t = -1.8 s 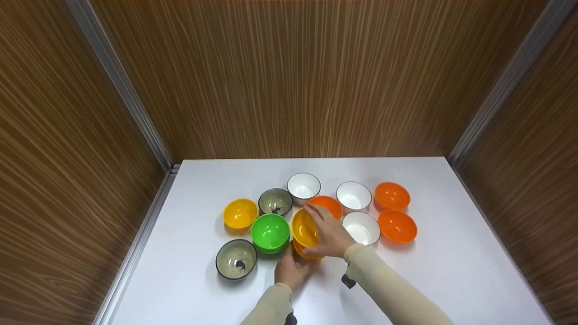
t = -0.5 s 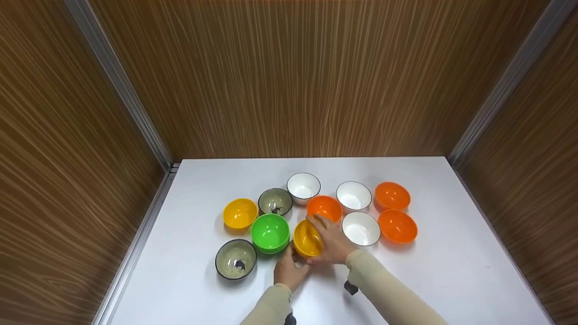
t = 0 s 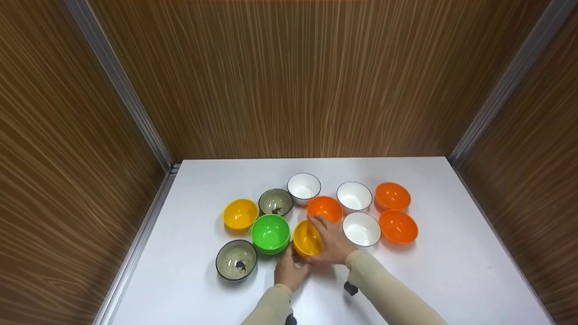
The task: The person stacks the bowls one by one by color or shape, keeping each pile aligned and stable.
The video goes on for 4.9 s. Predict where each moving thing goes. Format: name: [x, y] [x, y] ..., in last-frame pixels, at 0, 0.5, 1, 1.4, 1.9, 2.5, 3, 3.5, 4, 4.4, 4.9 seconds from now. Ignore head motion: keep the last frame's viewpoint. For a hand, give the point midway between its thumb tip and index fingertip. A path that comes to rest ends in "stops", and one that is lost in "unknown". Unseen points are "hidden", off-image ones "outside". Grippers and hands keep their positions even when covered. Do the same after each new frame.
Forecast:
left hand: [308, 249] [307, 249] [310, 248] [310, 247] [309, 247] [309, 247] [311, 256] [284, 221] [232, 202] [226, 211] [230, 220]
right hand: [311, 235] [311, 235] [325, 236] [325, 240] stops

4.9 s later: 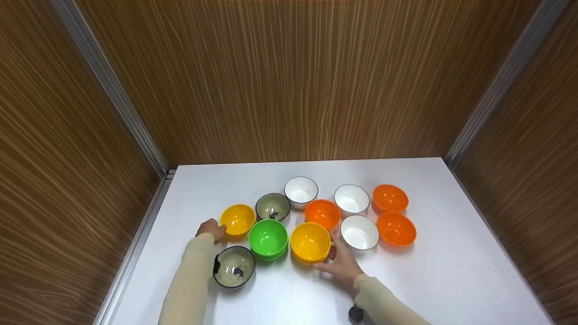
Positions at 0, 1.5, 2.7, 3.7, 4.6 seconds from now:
yellow plastic bowl: [238, 220] [239, 203] [307, 231] [310, 240] [310, 240]
left hand: [227, 226] [229, 204] [293, 227] [298, 236] [299, 235]

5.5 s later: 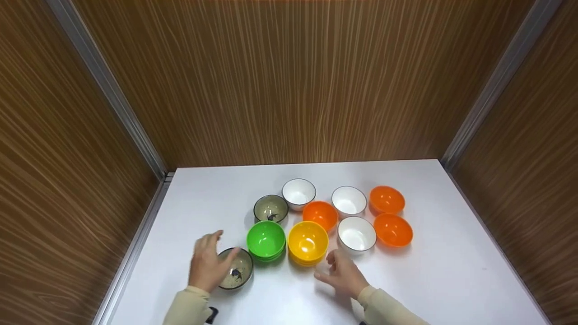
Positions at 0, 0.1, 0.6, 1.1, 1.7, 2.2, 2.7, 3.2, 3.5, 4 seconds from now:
gray patterned ceramic bowl: [234, 269] [234, 269] [233, 268] [233, 268] [231, 256] [229, 250] [234, 248] stops
left hand: [237, 237] [228, 239] [232, 264] [236, 267] [234, 257] [232, 251] [235, 222] [257, 205] [266, 207] [263, 209]
right hand: [324, 263] [319, 272] [272, 294] [249, 289] [249, 275] [250, 271] [254, 283] [256, 288] stops

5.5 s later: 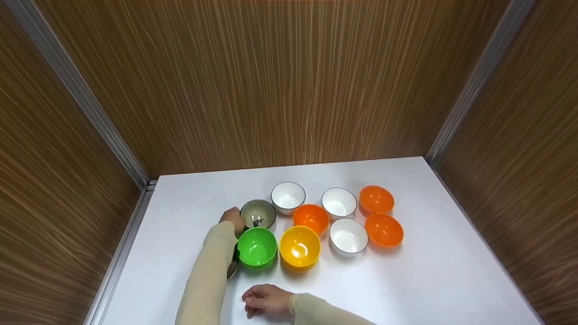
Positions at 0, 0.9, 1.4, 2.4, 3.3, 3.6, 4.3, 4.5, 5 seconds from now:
gray patterned ceramic bowl: [233, 265] [233, 265] [233, 265] [233, 265] [233, 265] [233, 265] [233, 265] [233, 265] [218, 271]
gray patterned ceramic bowl: [257, 215] [217, 208] [199, 229] [201, 259] [214, 259] stops
left hand: [246, 219] [205, 207] [185, 228] [189, 256] [200, 256] [202, 254] [202, 254] [209, 251] [222, 255]
right hand: [249, 299] [248, 293] [245, 289] [240, 282] [240, 278] stops

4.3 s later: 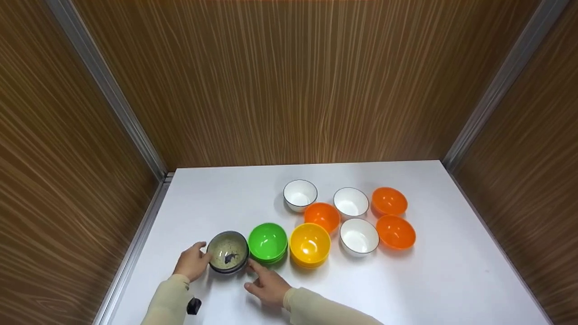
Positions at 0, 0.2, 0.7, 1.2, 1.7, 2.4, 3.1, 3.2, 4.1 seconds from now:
left hand: [214, 245] [221, 243] [233, 247] [232, 243] [233, 242] [238, 244] [291, 275] [299, 278] [352, 280]
right hand: [251, 269] [250, 269] [250, 269] [249, 273] [249, 277] [272, 282] [356, 230] [362, 228] [364, 234]

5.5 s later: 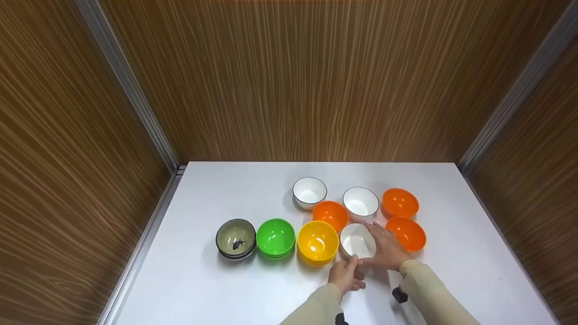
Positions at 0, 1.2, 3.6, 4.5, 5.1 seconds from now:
white bowl with dark rim: [360, 202] [360, 203] hidden [375, 223] [370, 231]
right hand: [363, 240] [382, 201] unknown

